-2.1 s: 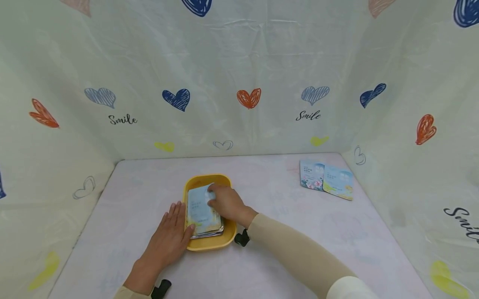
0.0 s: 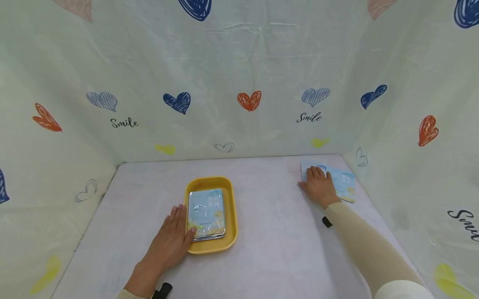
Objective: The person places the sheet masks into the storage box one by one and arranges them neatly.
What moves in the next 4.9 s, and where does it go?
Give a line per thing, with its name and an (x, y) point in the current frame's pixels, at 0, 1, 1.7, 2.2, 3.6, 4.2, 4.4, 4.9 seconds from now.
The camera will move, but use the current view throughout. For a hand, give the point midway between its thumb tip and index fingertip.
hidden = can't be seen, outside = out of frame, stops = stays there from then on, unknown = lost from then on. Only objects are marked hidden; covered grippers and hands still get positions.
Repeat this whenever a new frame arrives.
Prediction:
blue floral sheet mask packet: (311, 175) (287, 190) (272, 200) (273, 200) (273, 193) (268, 195) (266, 194) (259, 187)
right hand: (304, 177) (277, 199) (263, 205) (273, 191) (273, 181) (272, 183) (271, 182) (265, 176)

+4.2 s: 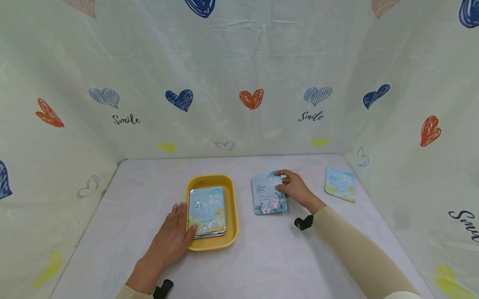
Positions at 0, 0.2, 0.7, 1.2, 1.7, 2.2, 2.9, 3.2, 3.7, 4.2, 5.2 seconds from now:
blue floral sheet mask packet: (269, 194) (267, 193) (260, 185) (238, 188) (217, 200) (207, 207) (206, 210) stops
blue and yellow sheet mask packet: (341, 184) (341, 184) (341, 184) (341, 184) (341, 184) (341, 184) (341, 184) (341, 184) (341, 184) (341, 184) (302, 188)
right hand: (273, 182) (272, 181) (266, 174) (245, 177) (222, 188) (211, 195) (211, 194) (221, 184) (266, 170) (313, 177) (288, 193)

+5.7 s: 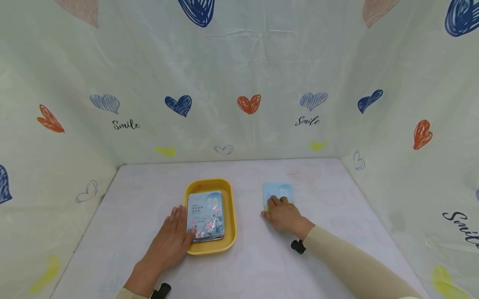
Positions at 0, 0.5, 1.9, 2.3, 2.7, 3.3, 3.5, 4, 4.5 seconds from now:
blue and yellow sheet mask packet: (278, 200) (278, 202) (275, 196) (269, 195) (267, 196) (262, 194) (259, 191) (243, 186) (220, 201)
right hand: (265, 208) (277, 190) (276, 184) (275, 183) (274, 185) (268, 182) (266, 179) (249, 174) (224, 187)

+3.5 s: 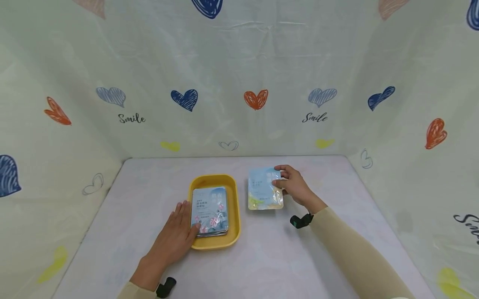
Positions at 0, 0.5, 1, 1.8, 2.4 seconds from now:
blue and yellow sheet mask packet: (265, 189) (248, 183) (224, 197) (210, 209) (210, 210)
right hand: (272, 177) (255, 171) (229, 184) (213, 196) (213, 198)

